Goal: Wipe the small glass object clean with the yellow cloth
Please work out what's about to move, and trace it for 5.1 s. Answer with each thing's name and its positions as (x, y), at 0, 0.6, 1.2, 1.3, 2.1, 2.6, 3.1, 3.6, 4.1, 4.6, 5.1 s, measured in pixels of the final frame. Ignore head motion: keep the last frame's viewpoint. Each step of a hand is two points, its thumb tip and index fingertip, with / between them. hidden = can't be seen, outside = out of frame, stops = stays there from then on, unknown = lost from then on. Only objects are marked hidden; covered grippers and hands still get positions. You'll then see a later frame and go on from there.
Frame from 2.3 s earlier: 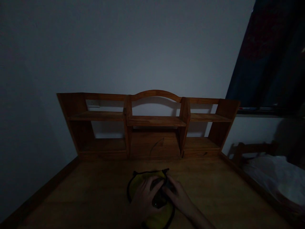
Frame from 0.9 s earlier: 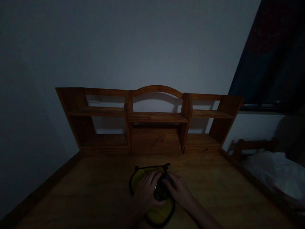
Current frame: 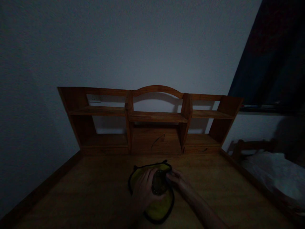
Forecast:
left hand: (162, 195)/(158, 170) (160, 188)/(154, 167) (160, 188)/(155, 167) (161, 188)/(154, 167) (161, 189)/(155, 167) (161, 189)/(155, 167) (161, 190)/(155, 167) (161, 189)/(155, 168) (159, 186)/(154, 165) (158, 188)/(158, 168) (159, 189)/(160, 169)
right hand: (168, 175)/(164, 170) (167, 180)/(163, 170) (167, 181)/(164, 170) (167, 180)/(164, 170) (167, 179)/(163, 171) (167, 179)/(164, 170) (167, 179)/(164, 171) (167, 179)/(163, 170) stops

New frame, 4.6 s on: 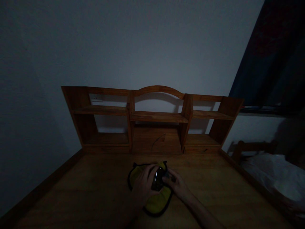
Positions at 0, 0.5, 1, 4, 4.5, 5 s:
right hand: (164, 178)/(162, 170) (165, 177)/(163, 171) (166, 176)/(163, 171) (180, 164)/(176, 165) unknown

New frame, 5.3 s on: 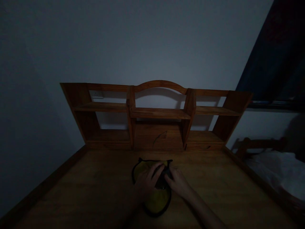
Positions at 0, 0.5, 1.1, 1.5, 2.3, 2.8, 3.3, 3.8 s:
left hand: (163, 185)/(164, 166) (159, 181)/(164, 169) (162, 185)/(162, 166) (163, 190)/(162, 167) (163, 192)/(164, 170) (163, 191)/(163, 169) (164, 191)/(163, 169) (160, 187)/(162, 166)
right hand: (166, 174)/(162, 169) (167, 174)/(164, 174) (167, 175)/(164, 173) (164, 173)/(161, 175) (165, 177)/(163, 173) (166, 176)/(163, 174) (165, 174)/(165, 177) (163, 175)/(160, 174)

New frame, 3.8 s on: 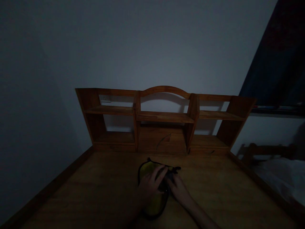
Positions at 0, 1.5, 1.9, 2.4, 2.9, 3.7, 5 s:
yellow cloth with black trim: (154, 188) (155, 190) (156, 191) (155, 191) (157, 192) (156, 190) (160, 187)
left hand: (165, 189)/(167, 168) (164, 190)/(164, 167) (164, 191)/(165, 168) (164, 193)/(166, 170) (167, 195)/(167, 171) (166, 189)/(170, 170) (165, 192)/(168, 169)

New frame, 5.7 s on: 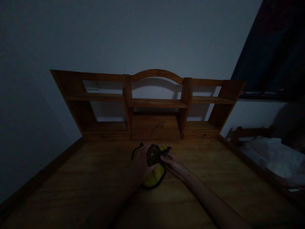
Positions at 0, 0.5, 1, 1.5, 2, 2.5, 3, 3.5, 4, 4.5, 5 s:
small round glass object: (153, 155) (156, 157) (158, 160) (157, 159) (157, 159) (157, 160) (157, 161) stops
yellow cloth with black trim: (151, 167) (151, 168) (151, 167) (150, 166) (151, 166) (151, 167) (151, 167) (152, 169) (154, 171) (155, 171) (156, 173)
left hand: (155, 161)/(151, 145) (156, 163)/(156, 148) (159, 166)/(160, 150) (159, 166)/(159, 149) (158, 165)/(158, 148) (159, 167)/(158, 149) (160, 168)/(159, 150) (162, 170)/(160, 151) stops
right hand: (162, 157)/(159, 154) (161, 160)/(160, 155) (162, 159)/(160, 159) (164, 158)/(160, 159) (164, 158)/(161, 160) (164, 160)/(162, 158) (164, 162)/(161, 155) (162, 159)/(161, 153) (164, 159)/(161, 151) (164, 159)/(160, 156) (164, 161)/(162, 149)

